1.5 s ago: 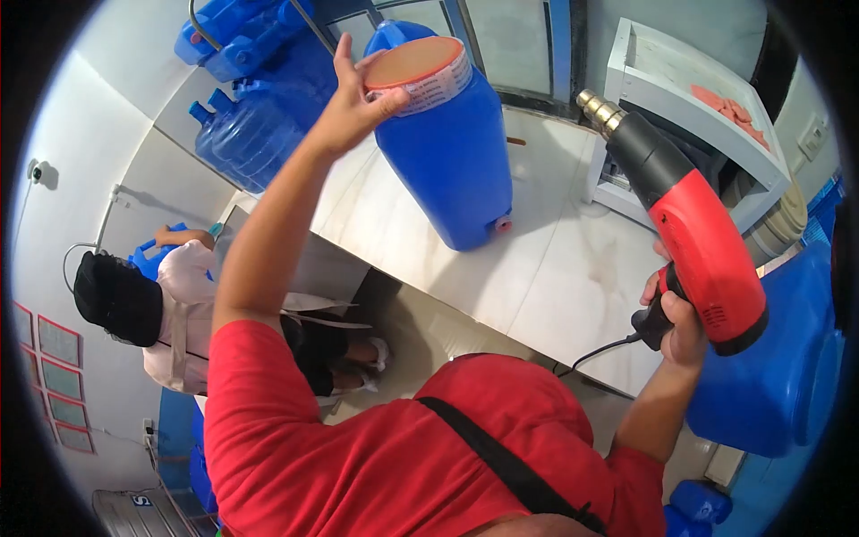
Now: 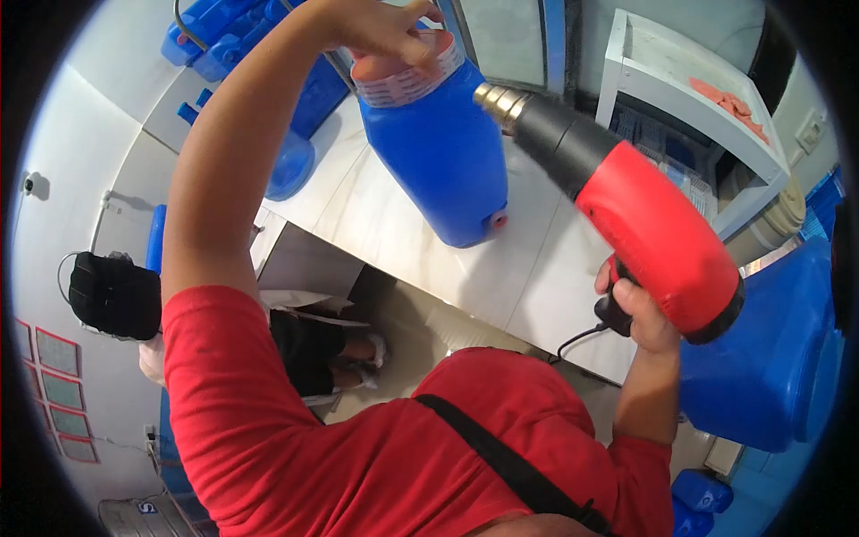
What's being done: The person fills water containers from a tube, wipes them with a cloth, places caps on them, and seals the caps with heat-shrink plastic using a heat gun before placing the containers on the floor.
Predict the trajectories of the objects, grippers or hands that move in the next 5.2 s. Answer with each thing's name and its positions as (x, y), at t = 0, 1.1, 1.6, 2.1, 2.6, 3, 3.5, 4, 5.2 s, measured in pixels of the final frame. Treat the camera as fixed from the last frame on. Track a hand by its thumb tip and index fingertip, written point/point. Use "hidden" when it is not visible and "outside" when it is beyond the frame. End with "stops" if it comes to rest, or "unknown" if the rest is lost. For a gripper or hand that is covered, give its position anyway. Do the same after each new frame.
red and black heat gun: (631, 222) (618, 208) (616, 219) (637, 180) (723, 82) (660, 37) (665, 49) stops
blue water container with orange cap: (440, 148) (440, 148) (440, 148) (440, 148) (440, 148) (440, 148) (440, 148) (445, 127) (535, 417)
left hand: (433, 77)/(433, 20) (402, 15)/(390, 1) (403, 12)/(403, 1) (381, 21)/(367, 27) (487, 5)/(502, 14) (351, 60)/(326, 1) (450, 86)/(408, 7) (410, 82)/(411, 13) (444, 339)/(426, 316)
right hand: (619, 290)/(613, 247) (601, 276)/(603, 267) (600, 291)/(602, 263) (612, 255)/(609, 242) (715, 112)/(696, 103) (676, 64)/(691, 60) (524, 152)/(531, 133) (487, 211)/(498, 200) (575, 394)/(562, 366)

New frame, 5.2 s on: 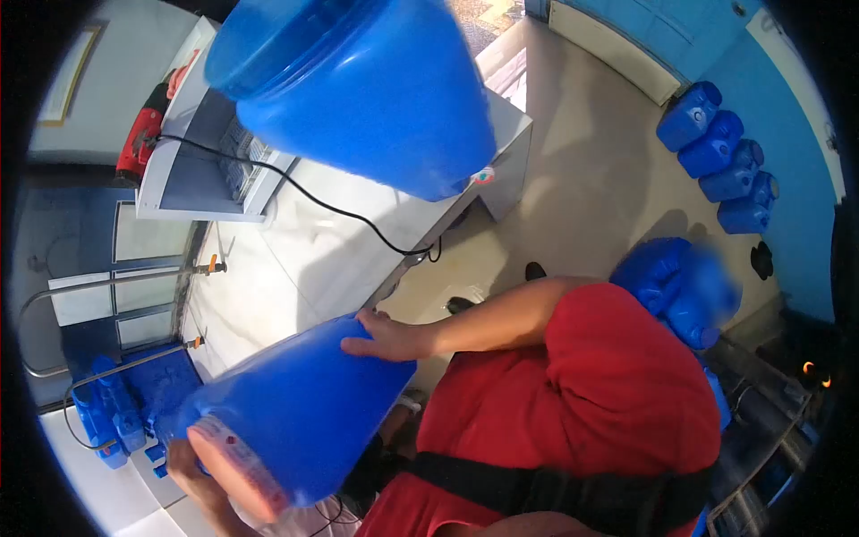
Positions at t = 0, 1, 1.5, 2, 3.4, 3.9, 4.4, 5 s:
blue water container with orange cap: (295, 413) (553, 233) (589, 56) stops
blue water container with spigot: (369, 94) (369, 94) (369, 94) (369, 94) (193, 365) (200, 346) (182, 355) (184, 355)
round blue screw cap: (275, 34) hidden hidden hidden (261, 280) (275, 231) (256, 268) (270, 240)
left hand: (213, 443)/(199, 445) (559, 242)/(541, 241) (624, 92)/(617, 88) outside (200, 301)/(191, 301) (216, 271)/(205, 272) (198, 304)/(187, 304) (219, 304)/(211, 300)
right hand: (341, 346)/(354, 321) (737, 291)/(739, 294) (700, 262)/(701, 266) (624, 144)/(621, 144) (247, 242)/(267, 247) (231, 243)/(253, 230) (233, 300)/(203, 269) (246, 288)/(222, 236)

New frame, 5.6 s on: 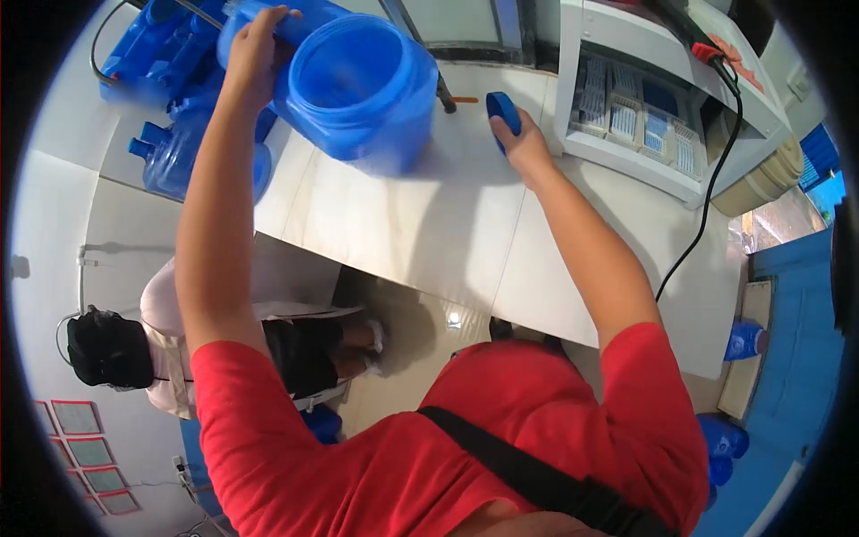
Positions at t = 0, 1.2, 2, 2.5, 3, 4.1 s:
blue water container with spigot: (352, 91) (371, 121) stops
round blue screw cap: (503, 118) (531, 244) (531, 244) (531, 244) (531, 244) (480, 220)
left hand: (287, 11)/(301, 17) (208, 112)/(209, 102) (520, 261)/(510, 241) (446, 186)/(468, 204) (449, 180)/(463, 199) (521, 292)/(503, 247)
right hand: (495, 118)/(505, 113) (707, 61)/(725, 49) (623, 337)/(625, 308) (650, 352)/(662, 325) (652, 344)/(662, 325) (662, 327)/(665, 324)

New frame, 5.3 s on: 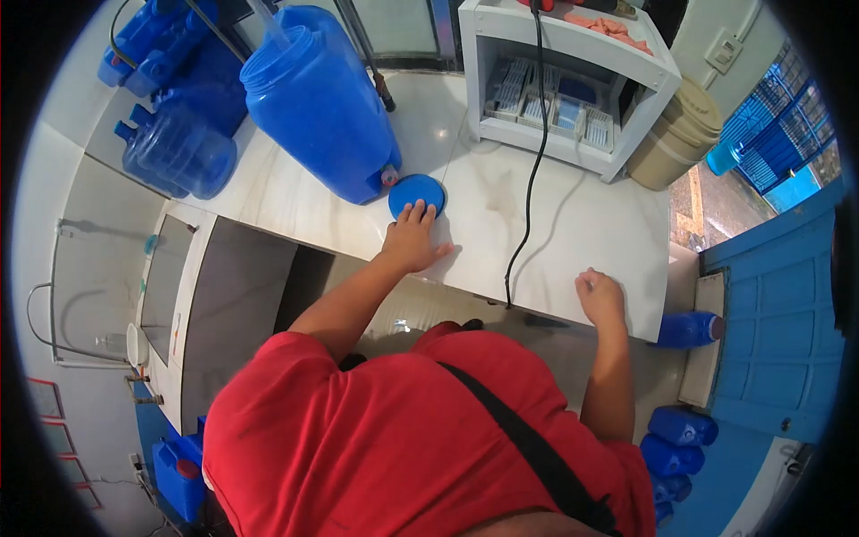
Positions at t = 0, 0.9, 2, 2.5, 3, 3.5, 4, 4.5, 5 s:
round blue screw cap: (416, 197) (446, 196) (485, 195) (451, 202) (419, 172) (425, 205) (462, 253) hidden hidden
salmon-pink cloth: (607, 28) (591, 24) (506, 165) (420, 146) (527, 124) (627, 30) (627, 30) hidden hidden
left hand: (450, 248)/(429, 205) (470, 251)/(458, 207) (475, 225)/(469, 159) (397, 133)/(445, 108) (383, 162)/(389, 114) (418, 224)/(400, 200) (516, 222)/(526, 192) (621, 429)/(636, 427) (639, 454)/(645, 453)
right hand: (582, 279)/(585, 277) (619, 30)/(634, 30) (538, 171)/(531, 144) (469, 171)/(435, 150) (564, 92)/(546, 85) (619, 159)/(626, 133) (528, 456)/(529, 453) (504, 479)/(501, 477) (508, 522)/(507, 519)

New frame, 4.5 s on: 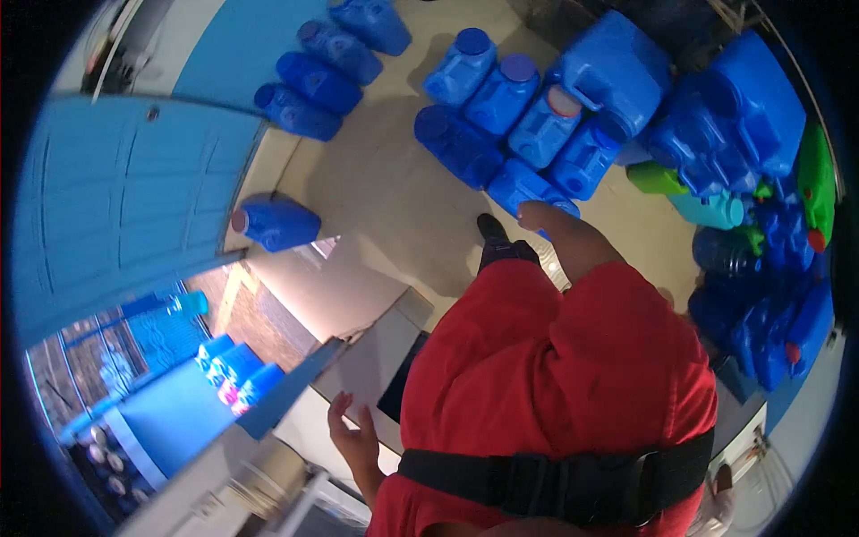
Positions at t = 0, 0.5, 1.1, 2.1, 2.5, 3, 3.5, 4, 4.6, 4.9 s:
blue water container with blue cap: (611, 74) (611, 74) (609, 79) (539, 38) (435, 20) (398, 68) (282, 101) (273, 120) (270, 85) (273, 86)
left hand: (363, 408)/(344, 397) (339, 288)/(332, 267) (276, 220)/(274, 216) (318, 155)/(320, 147) (310, 156)/(314, 144) (320, 174)/(323, 155) (271, 112)/(296, 113) (288, 126)/(287, 143) (294, 103)/(280, 97) (298, 106)/(283, 96)
right hand: (524, 224)/(527, 222) (544, 154)/(544, 154) (577, 93)/(578, 100) (565, 65)/(572, 71) (456, 23)/(469, 21) (415, 69)/(431, 56) (291, 158)/(292, 121) (464, 170)/(474, 161) (444, 184)/(457, 184) (484, 219)/(497, 222)

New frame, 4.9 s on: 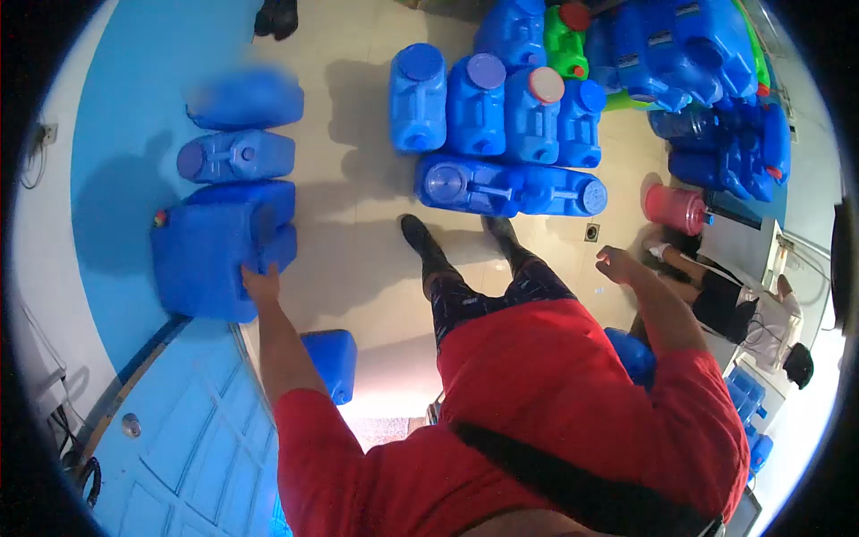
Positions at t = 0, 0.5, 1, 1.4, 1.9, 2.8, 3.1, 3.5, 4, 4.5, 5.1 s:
blue water container with blue cap: (511, 34) (511, 34) (511, 34) (507, 36) (522, 0) (638, 516) (656, 523) (685, 502) (675, 533) outside outside
left hand: (273, 262)/(241, 264) (386, 366)/(361, 362) (506, 384)/(485, 384) (521, 400)/(504, 407) (556, 404)/(541, 409) (680, 449)/(666, 460) (698, 517)/(692, 529) outside (672, 529)/outside outside outside
right hand: (596, 264)/(598, 255) (589, 173)/(587, 163) (535, 47)/(543, 38) (513, 41)/(515, 40) (550, 6)/outside outside outside outside outside/(604, 521) outside/(558, 536) (562, 532)/outside

